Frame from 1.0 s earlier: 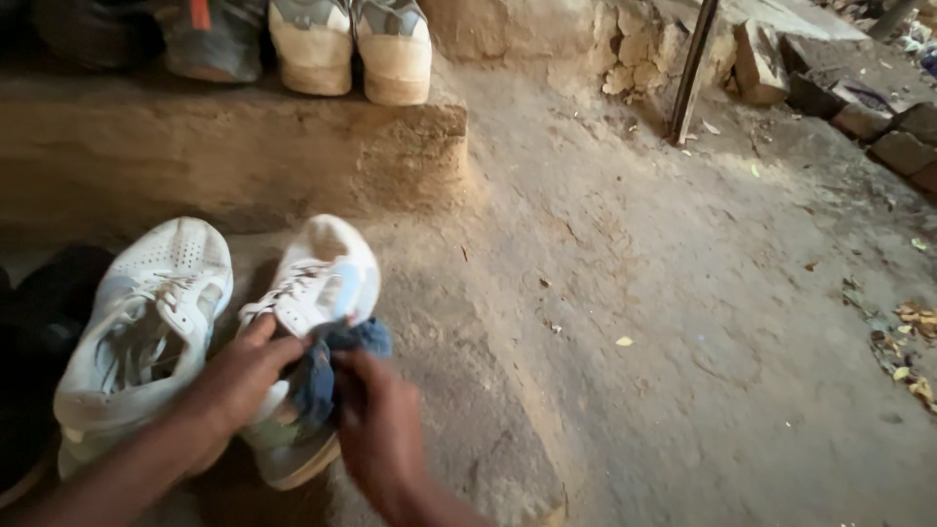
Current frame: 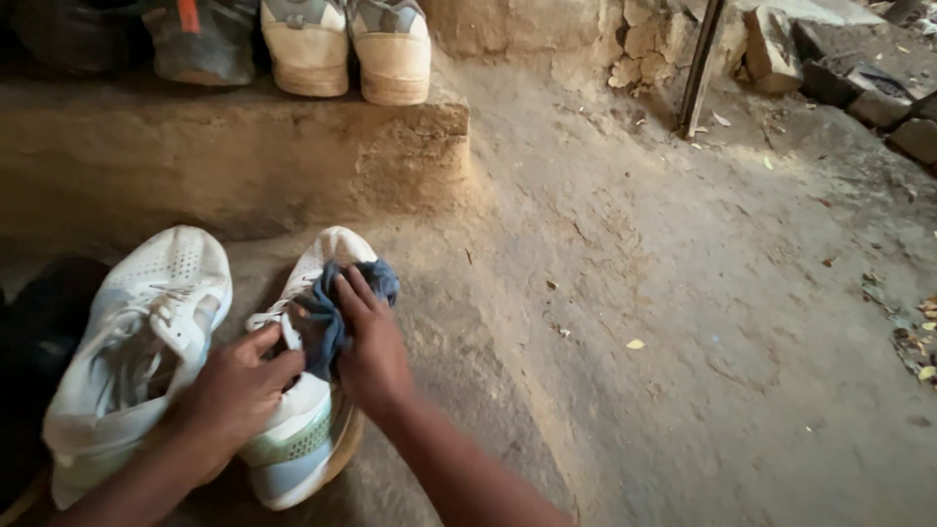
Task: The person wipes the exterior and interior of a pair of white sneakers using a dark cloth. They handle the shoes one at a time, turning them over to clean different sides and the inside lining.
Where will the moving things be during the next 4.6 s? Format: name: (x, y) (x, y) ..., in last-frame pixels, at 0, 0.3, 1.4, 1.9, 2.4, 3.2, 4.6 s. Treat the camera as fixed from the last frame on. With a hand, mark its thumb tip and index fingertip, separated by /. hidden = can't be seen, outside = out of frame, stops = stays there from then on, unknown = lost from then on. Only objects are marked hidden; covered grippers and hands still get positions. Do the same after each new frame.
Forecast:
white sneaker: (307, 373) (314, 372) (331, 369) (305, 387) (294, 384) (315, 394) (305, 385)
dark blue cloth: (340, 307) (338, 339) (375, 310) (335, 314) (336, 329) (324, 316) (326, 303)
left hand: (303, 358)/(316, 353) (314, 353)/(330, 342) (349, 371)/(325, 367) (324, 417)/(298, 396) (308, 392)/(291, 387) (314, 389)/(307, 368) (317, 386)/(299, 358)
right hand: (345, 339)/(340, 281) (345, 393)/(336, 319) (358, 344)/(359, 325) (332, 345)/(330, 326) (327, 374)/(321, 352) (344, 328)/(337, 306) (349, 313)/(341, 293)

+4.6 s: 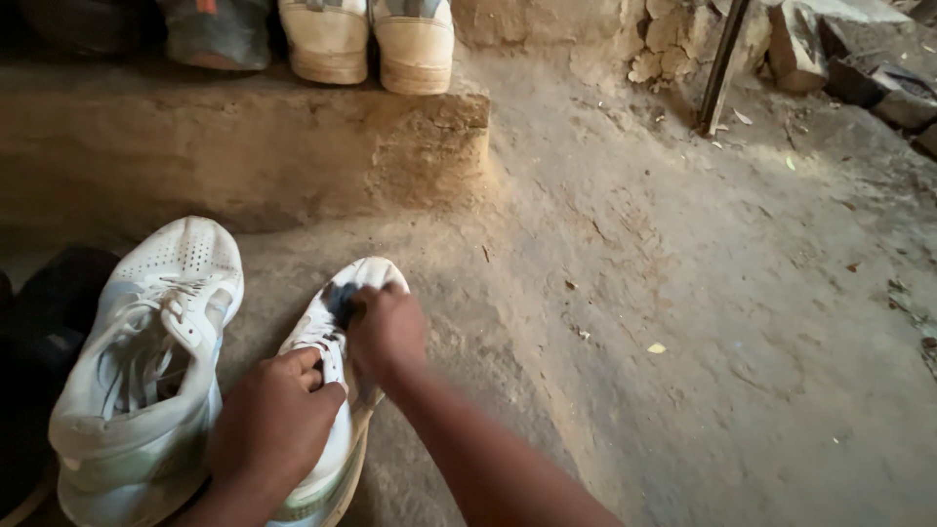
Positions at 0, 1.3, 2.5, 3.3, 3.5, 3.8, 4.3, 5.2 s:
white sneaker: (325, 388) (333, 381) (327, 387) (344, 386) (338, 384) (331, 376) (331, 377) (318, 405)
dark blue cloth: (344, 303) (342, 333) (347, 306) (311, 298) (289, 327) (333, 289) (277, 270) (359, 260)
left hand: (338, 389)/(318, 359) (320, 379)/(317, 360) (329, 374)/(320, 355) (313, 367)/(304, 358) (290, 377)/(268, 348) (288, 383)/(284, 336) (269, 382)/(277, 351) (336, 389)/(348, 371)
right hand: (367, 314)/(359, 294) (349, 351)/(344, 341) (361, 309)/(353, 296) (327, 332)/(320, 297) (298, 339)/(281, 324) (345, 306)/(335, 282) (303, 289)/(277, 267) (356, 259)/(365, 264)

